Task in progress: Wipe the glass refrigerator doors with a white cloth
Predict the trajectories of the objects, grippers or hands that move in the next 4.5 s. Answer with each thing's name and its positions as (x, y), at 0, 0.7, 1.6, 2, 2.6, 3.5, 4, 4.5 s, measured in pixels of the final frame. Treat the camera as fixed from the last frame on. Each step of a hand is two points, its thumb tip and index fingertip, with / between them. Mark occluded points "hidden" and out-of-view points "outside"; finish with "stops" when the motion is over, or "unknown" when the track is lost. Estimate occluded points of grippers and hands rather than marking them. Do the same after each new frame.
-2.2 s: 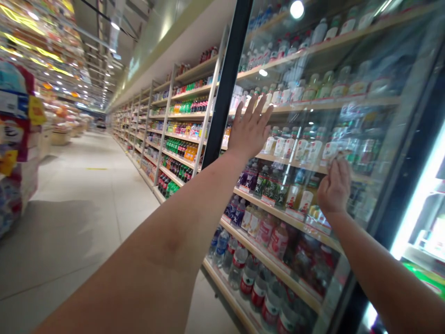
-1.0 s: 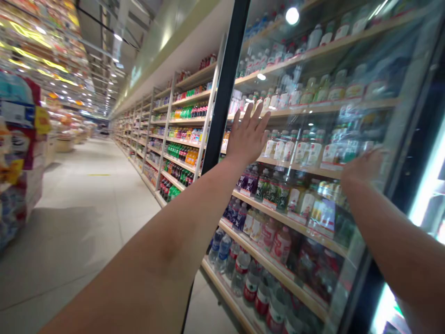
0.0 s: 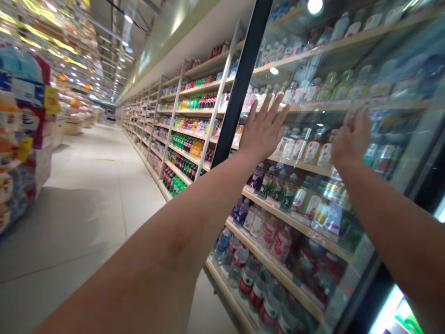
white cleaning cloth: (356, 115) hidden hidden (304, 110) (314, 84) (321, 124) (318, 128) (305, 94)
left hand: (282, 127)/(290, 105) (282, 128)/(290, 105) (283, 128)/(290, 105) (286, 142)/(300, 126) (299, 114)/(323, 88) (303, 129)/(325, 112) (296, 132)/(311, 129) (288, 124)/(302, 95)

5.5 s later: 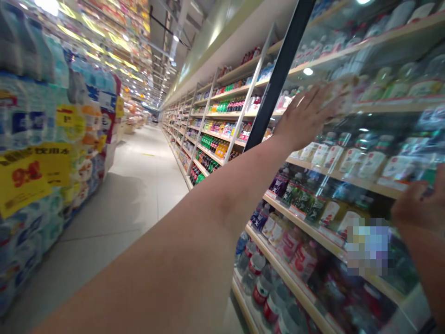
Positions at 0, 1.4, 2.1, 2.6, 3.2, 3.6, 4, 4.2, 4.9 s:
white cleaning cloth: (343, 93) (346, 94) (347, 74) (361, 94) (370, 133) (352, 87) (362, 101) (363, 90) (358, 93)
left hand: (315, 116)/(339, 96) (316, 119)/(339, 96) (317, 104)/(338, 88) (331, 118)/(352, 105) (337, 142)/(359, 135) (318, 110)/(341, 95) (323, 121)/(355, 104) (330, 115)/(361, 94) (324, 115)/(347, 99)

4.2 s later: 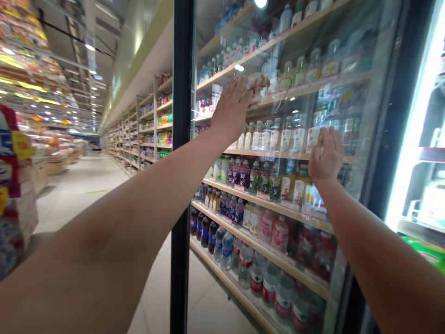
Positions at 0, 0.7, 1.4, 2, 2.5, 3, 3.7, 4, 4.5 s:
white cleaning cloth: (257, 86) (255, 90) (270, 118) (257, 93) (260, 104) (259, 105) (257, 92) (287, 131) (262, 108)
left hand: (243, 111)/(258, 90) (238, 112)/(251, 96) (248, 128)/(266, 116) (237, 114)/(255, 99) (239, 120)/(256, 106) (238, 120)/(254, 105) (242, 113)/(257, 97) (266, 141)/(283, 130) (246, 129)/(262, 113)

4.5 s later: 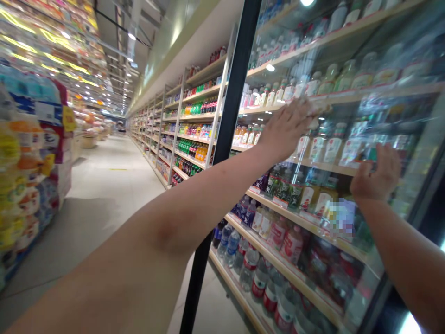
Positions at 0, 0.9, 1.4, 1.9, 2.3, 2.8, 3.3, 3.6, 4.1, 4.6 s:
white cleaning cloth: (316, 110) (298, 90) (321, 92) (351, 142) (315, 113) (294, 86) (315, 126) (320, 133) (298, 138) (369, 113)
left hand: (292, 131)/(312, 115) (280, 115)/(296, 100) (293, 120)/(314, 104) (324, 148)/(347, 141) (285, 137)/(305, 126) (272, 117)/(292, 100) (281, 140)/(314, 128) (304, 125)/(333, 97) (276, 117)/(287, 92) (279, 124)/(285, 99)
right hand: (365, 163)/(377, 143) (365, 164)/(378, 143) (365, 164)/(377, 143) (365, 164)/(377, 144) (364, 164)/(376, 144) (364, 165)/(376, 144) (363, 166)/(376, 145) (325, 151)/(335, 117) (298, 159)/(293, 144) (362, 114)/(370, 112)

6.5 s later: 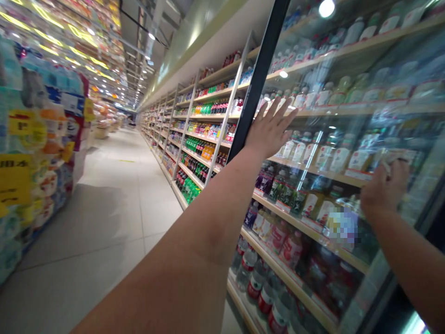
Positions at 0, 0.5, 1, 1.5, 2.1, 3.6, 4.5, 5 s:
white cleaning cloth: (395, 161) (344, 190) (303, 209) (303, 215) (298, 232) (307, 246) (303, 233) (315, 218)
left hand: (288, 131)/(296, 110) (288, 131)/(294, 111) (270, 204)/(272, 185) (265, 217)/(268, 198) (260, 224)/(263, 208) (404, 260)/outside (266, 234)/(272, 218) (287, 200)/(294, 181)
right hand: (377, 168)/(377, 154) (336, 207)/(343, 191) (306, 230)/(300, 216) (298, 233)/(293, 219) (288, 245)/(283, 229) (293, 256)/(289, 240) (298, 246)/(292, 233) (309, 236)/(305, 224)

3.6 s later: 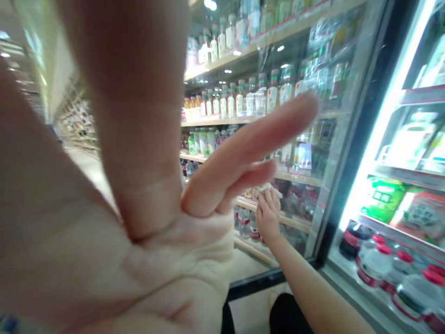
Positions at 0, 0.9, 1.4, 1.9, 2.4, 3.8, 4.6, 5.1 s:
white cleaning cloth: (270, 192) (263, 184) (267, 167) (277, 161) (267, 177) (280, 151) (309, 145) (248, 152)
right hand: (261, 205)/(255, 195) (262, 196)/(254, 188) (267, 185)/(261, 176) (278, 179)/(270, 168) (270, 189)/(260, 180) (277, 168)/(274, 154) (295, 158)/(297, 147) (250, 170)/(245, 158)

